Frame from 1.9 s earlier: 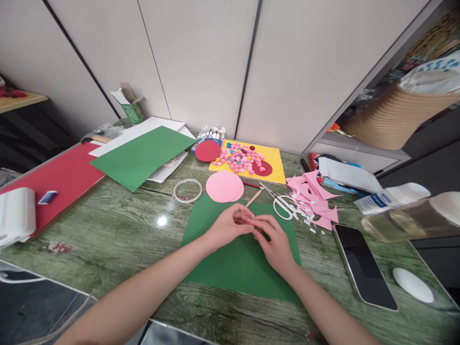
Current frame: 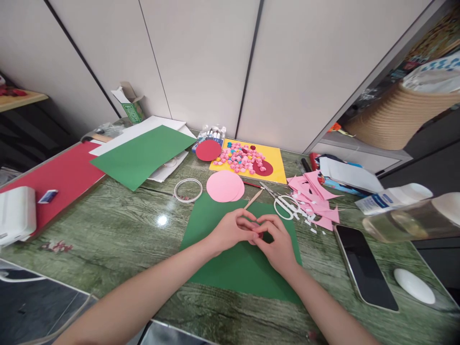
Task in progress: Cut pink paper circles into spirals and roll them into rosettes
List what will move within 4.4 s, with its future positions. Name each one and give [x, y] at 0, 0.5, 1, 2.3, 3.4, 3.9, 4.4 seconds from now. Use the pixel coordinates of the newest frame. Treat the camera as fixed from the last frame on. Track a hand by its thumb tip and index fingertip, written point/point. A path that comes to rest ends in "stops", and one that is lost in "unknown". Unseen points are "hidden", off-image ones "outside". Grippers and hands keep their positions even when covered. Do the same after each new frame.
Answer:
left hand: [262, 237]/[256, 223] [256, 235]/[253, 219] [261, 236]/[256, 221] [261, 232]/[253, 216] stops
right hand: [254, 233]/[255, 235] [254, 233]/[244, 225] [255, 231]/[255, 234] [255, 230]/[256, 232] [255, 229]/[253, 230] [256, 231]/[249, 224] [257, 229]/[254, 227]

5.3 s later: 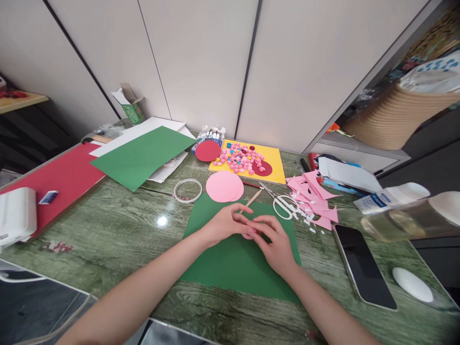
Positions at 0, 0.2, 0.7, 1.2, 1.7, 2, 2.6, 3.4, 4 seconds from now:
right hand: [255, 231]/[248, 224] [255, 231]/[250, 225] [253, 231]/[255, 232] [255, 233]/[248, 224] [254, 230]/[254, 231] [252, 231]/[254, 230] [255, 227]/[255, 228] [258, 227]/[258, 231] [256, 231]/[259, 234]

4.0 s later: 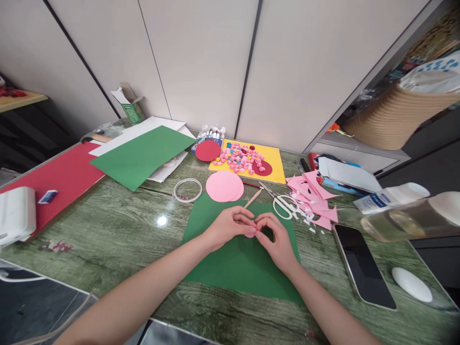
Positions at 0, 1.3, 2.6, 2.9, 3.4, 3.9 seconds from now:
left hand: [257, 230]/[254, 219] [258, 231]/[261, 226] stops

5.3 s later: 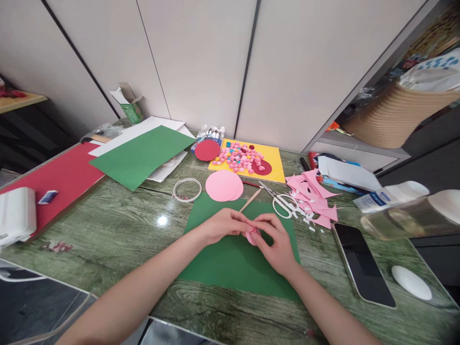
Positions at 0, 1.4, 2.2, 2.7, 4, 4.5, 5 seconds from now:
rolled pink paper spiral: [252, 235] [247, 239] [249, 238] [245, 227] [252, 220] [256, 220] [256, 224]
left hand: [254, 230]/[255, 228] [252, 240]/[253, 224] [253, 238]/[253, 223] [251, 228]/[250, 216] [254, 222]/[250, 214] [255, 227]/[256, 220] [255, 232]/[259, 222]
right hand: [255, 232]/[248, 224] [249, 236]/[246, 235] [249, 236]/[247, 233] [253, 231]/[250, 219] [267, 216]/[267, 207] [258, 223]/[261, 206] [256, 224]/[257, 210]

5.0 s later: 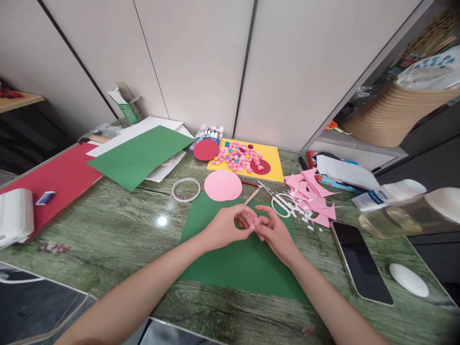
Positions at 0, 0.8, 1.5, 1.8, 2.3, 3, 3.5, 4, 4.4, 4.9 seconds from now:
left hand: [254, 231]/[257, 221] [246, 227]/[255, 218] [250, 229]/[256, 218] [256, 225]/[250, 214] [244, 228]/[253, 219] [254, 226]/[253, 214] [254, 222]/[247, 209] [245, 228]/[254, 219] [253, 225]/[254, 214] [246, 226]/[254, 218]
right hand: [254, 223]/[256, 210] [253, 226]/[249, 225] [254, 228]/[253, 226] [256, 224]/[255, 222] [252, 229]/[250, 224] [257, 224]/[255, 222] [257, 226]/[253, 222] [253, 228]/[251, 226] stops

